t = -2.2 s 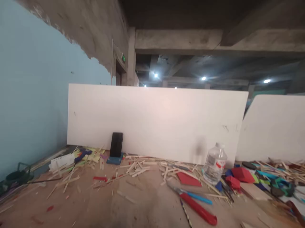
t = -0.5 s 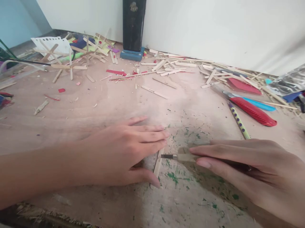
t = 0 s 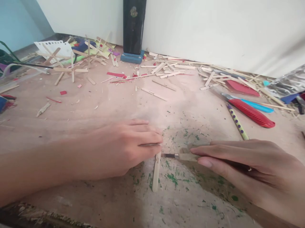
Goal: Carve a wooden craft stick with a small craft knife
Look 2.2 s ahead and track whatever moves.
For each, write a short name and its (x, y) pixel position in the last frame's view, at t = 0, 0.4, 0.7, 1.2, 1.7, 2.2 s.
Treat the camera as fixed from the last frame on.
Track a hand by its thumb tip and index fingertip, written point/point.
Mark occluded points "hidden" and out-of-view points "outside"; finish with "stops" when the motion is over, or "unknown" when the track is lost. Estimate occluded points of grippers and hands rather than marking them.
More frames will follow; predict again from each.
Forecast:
wooden craft stick: (157, 167) (162, 157) stops
small craft knife with wooden handle: (205, 160) (207, 164) (203, 163) (203, 161) (200, 164) (199, 165)
left hand: (147, 149)/(160, 154) (145, 149)/(141, 160) (142, 149)/(147, 159) (140, 149)/(139, 162) (139, 149)/(141, 162) (138, 148)/(144, 161)
right hand: (199, 157)/(187, 152) (201, 162)/(191, 160) (197, 166)/(184, 154) (196, 165)/(182, 155) (198, 165)/(180, 157) (198, 164)/(180, 159)

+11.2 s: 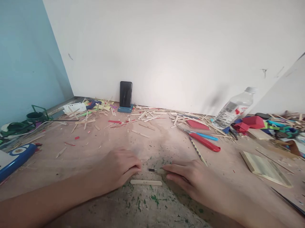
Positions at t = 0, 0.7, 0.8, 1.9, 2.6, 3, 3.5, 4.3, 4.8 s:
left hand: (139, 166)/(138, 172) (143, 181)/(139, 184) (142, 180)/(140, 184) (142, 179)/(139, 183) (144, 183)/(150, 185) (143, 178)/(144, 184) (135, 170)/(152, 170) (132, 159)/(133, 174) (127, 166)/(128, 179)
right hand: (167, 175)/(160, 172) (166, 175)/(161, 177) (166, 175)/(161, 177) (166, 175)/(161, 177) (166, 175)/(162, 177) (167, 175)/(162, 177) (167, 175)/(163, 178) (166, 175)/(162, 177) (166, 175)/(160, 175)

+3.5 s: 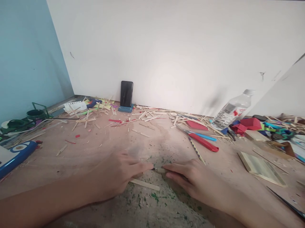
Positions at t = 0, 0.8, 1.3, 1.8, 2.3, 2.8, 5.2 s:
left hand: (136, 169)/(153, 169) (134, 157)/(134, 172) (128, 164)/(130, 176) (132, 169)/(132, 179) (143, 162)/(124, 168) (138, 161)/(127, 160) (186, 201)/outside
right hand: (167, 174)/(164, 177) (167, 173)/(163, 176) (167, 174)/(161, 174) (167, 173)/(163, 177) (167, 173)/(163, 176) (166, 173)/(161, 174) (155, 194)/(159, 201)

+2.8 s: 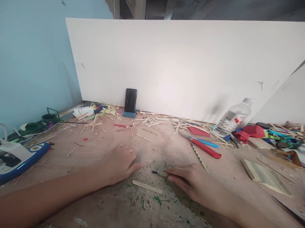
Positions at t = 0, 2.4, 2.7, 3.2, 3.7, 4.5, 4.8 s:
small craft knife with wooden handle: (173, 178) hidden outside stops
left hand: (141, 165)/(131, 164) (185, 197)/(193, 225) (146, 182)/(143, 188) (179, 200)/(186, 156) (173, 197)/(185, 170) outside/(197, 190) (181, 226)/(196, 189)
right hand: (168, 176)/(163, 178) (158, 195)/(161, 201) (178, 179)/(170, 183) (157, 164)/(159, 197) (155, 176)/(155, 205) (172, 201)/(147, 198) (172, 197)/(149, 205)

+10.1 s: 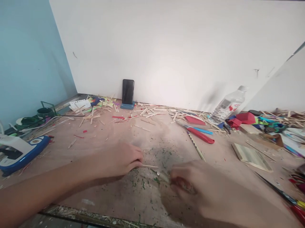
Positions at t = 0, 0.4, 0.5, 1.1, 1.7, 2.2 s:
wooden craft stick: (145, 166) (144, 160) (144, 160) (146, 163) (146, 166) (146, 170)
small craft knife with wooden handle: (175, 184) (172, 157) (172, 157) (172, 167) stops
left hand: (142, 163)/(139, 168) (137, 158)/(136, 163) (138, 161)/(136, 166) (134, 162)/(141, 170) (138, 161)/(142, 165) (144, 169)/(146, 161)
right hand: (177, 186)/(182, 195) (167, 156)/(166, 158) (166, 157)/(165, 160) (168, 173)/(160, 166) stops

